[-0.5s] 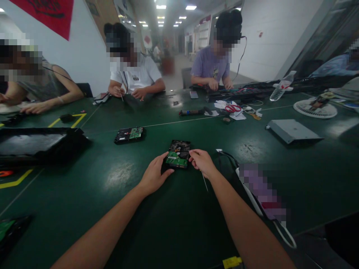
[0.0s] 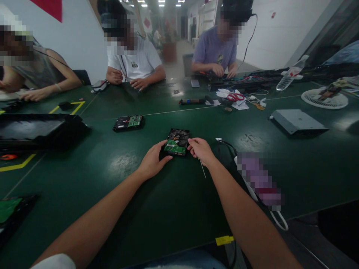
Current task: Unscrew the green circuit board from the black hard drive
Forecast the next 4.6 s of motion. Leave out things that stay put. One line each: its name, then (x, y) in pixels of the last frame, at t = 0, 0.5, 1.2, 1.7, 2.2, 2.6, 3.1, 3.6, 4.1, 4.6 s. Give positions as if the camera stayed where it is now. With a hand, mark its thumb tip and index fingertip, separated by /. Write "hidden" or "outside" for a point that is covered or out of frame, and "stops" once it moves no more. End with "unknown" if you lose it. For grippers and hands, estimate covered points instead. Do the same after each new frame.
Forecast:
black hard drive with green circuit board: (177, 143) (178, 144) (170, 159) (167, 162) stops
yellow and black screwdriver: (199, 159) (198, 159) (198, 174) (194, 178) (197, 169) (183, 151) (185, 157) (189, 157) (186, 160) (186, 160)
left hand: (170, 156)/(167, 141) (177, 161)/(170, 137) (168, 174)/(160, 150) (165, 179)/(159, 154) (165, 180)/(159, 155) (165, 180)/(160, 156) (164, 179)/(162, 157) (164, 179)/(162, 158) (164, 179)/(164, 163) (164, 178)/(164, 163)
right hand: (188, 139)/(188, 142) (190, 139)/(189, 142) (181, 150)/(182, 162) (181, 156)/(180, 165) (188, 154)/(186, 147) (180, 149)/(180, 137) (183, 158)/(186, 135) (186, 158)/(196, 136) (180, 162)/(196, 139) (179, 162)/(195, 139)

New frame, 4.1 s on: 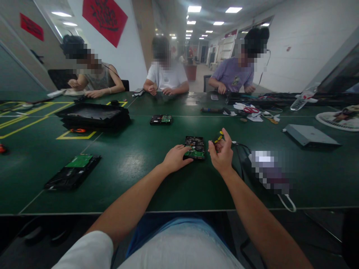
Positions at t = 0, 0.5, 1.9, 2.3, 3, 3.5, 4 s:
yellow and black screwdriver: (214, 143) (214, 142) (209, 136) (212, 138) (211, 137) (208, 136) (206, 131)
right hand: (211, 142)/(223, 129) (210, 142)/(222, 129) (208, 133)/(215, 123) (212, 136)/(220, 125) (211, 136)/(218, 125) (208, 134)/(215, 124) (206, 130)/(208, 120)

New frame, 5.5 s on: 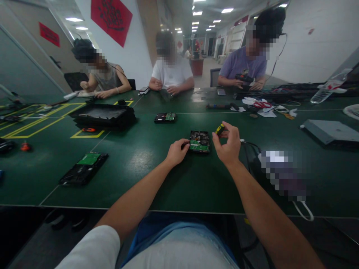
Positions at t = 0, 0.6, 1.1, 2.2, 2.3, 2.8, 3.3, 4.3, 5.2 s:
right hand: (216, 134)/(224, 122) (214, 134)/(220, 123) (218, 134)/(224, 122) (216, 134)/(222, 122) (216, 134)/(221, 122) (214, 135)/(217, 122) (215, 135)/(220, 122) stops

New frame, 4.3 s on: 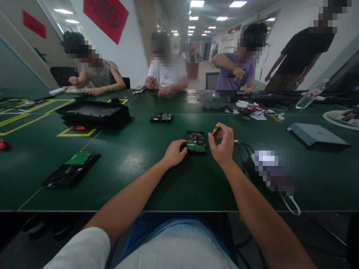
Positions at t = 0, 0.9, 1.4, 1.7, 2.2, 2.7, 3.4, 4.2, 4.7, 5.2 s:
left hand: (186, 148)/(187, 141) (187, 149)/(188, 142) (186, 149)/(188, 142) (187, 149)/(188, 142) (187, 149)/(188, 142) (186, 149)/(188, 142) (186, 146)/(189, 142) (192, 153)/(189, 142) (194, 150)/(190, 142) (191, 151)/(190, 141)

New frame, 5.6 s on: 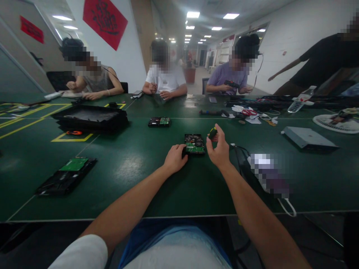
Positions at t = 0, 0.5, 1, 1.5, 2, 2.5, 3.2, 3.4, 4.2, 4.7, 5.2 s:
left hand: (186, 155)/(187, 145) (186, 154)/(187, 145) (185, 153)/(185, 146) (185, 151)/(185, 149) (184, 150)/(184, 149) (188, 151)/(186, 154) stops

